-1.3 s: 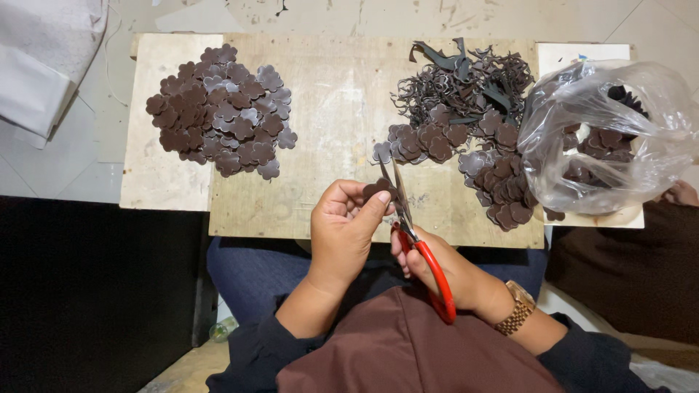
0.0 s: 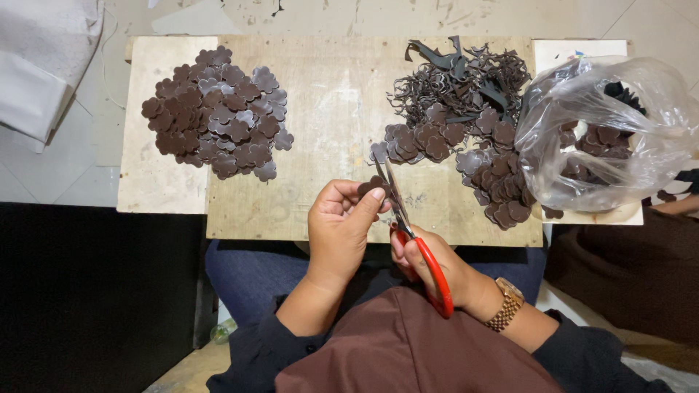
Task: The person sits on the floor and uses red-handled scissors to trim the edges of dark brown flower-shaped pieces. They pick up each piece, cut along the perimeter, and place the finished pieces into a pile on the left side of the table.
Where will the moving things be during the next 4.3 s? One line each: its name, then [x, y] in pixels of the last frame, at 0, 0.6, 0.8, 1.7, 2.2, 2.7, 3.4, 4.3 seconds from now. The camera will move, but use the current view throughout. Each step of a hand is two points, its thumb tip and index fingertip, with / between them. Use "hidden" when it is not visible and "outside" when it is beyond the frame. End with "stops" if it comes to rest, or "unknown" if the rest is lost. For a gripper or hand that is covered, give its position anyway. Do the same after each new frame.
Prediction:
brown flower-shaped piece: [374, 190] [370, 191] [369, 190] [365, 196] [363, 196] [362, 196] [359, 197] [365, 193]
left hand: [376, 193]/[371, 191] [373, 195]/[366, 193] [373, 194]/[366, 193] [371, 201]/[359, 187] [371, 201]/[357, 186] [369, 201]/[354, 185] [366, 201]/[352, 181] [371, 199]/[352, 179]
right hand: [411, 243]/[402, 260] [406, 258]/[397, 259] [408, 251]/[402, 261] [402, 267]/[396, 259] [402, 255]/[401, 262] [407, 256]/[401, 265] [404, 257]/[400, 265] [411, 249]/[402, 264]

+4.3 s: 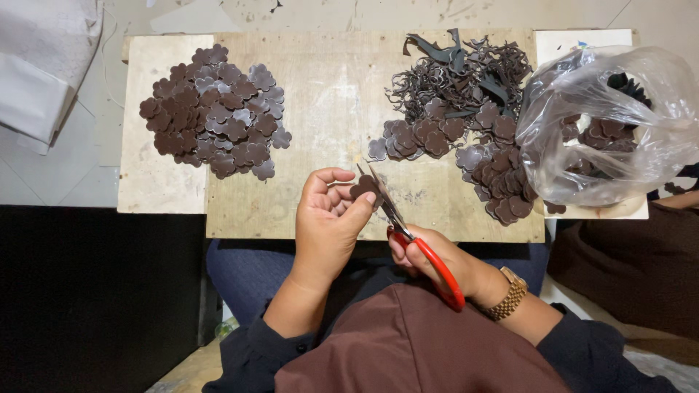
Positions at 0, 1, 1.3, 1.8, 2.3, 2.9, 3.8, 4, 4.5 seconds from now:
red-handled scissors: [407, 235] [407, 236] [411, 236] [418, 238] [425, 237] [418, 237] [407, 234] stops
brown flower-shaped piece: [365, 190] [370, 192] [374, 192] [385, 196] [393, 198] [387, 196] [372, 205] [376, 206] [386, 200]
left hand: [370, 196]/[351, 176] [370, 198]/[351, 176] [376, 200]/[357, 179] [386, 201]/[376, 196] [392, 201]/[388, 198] [384, 199]/[382, 195] [370, 197]/[368, 195] [373, 199]/[371, 196] [380, 195]/[379, 199]
right hand: [411, 246]/[403, 261] [408, 253]/[401, 261] [414, 250]/[404, 261] [426, 256]/[404, 260] [434, 255]/[405, 256] [427, 254]/[396, 253] [410, 246]/[401, 262] stops

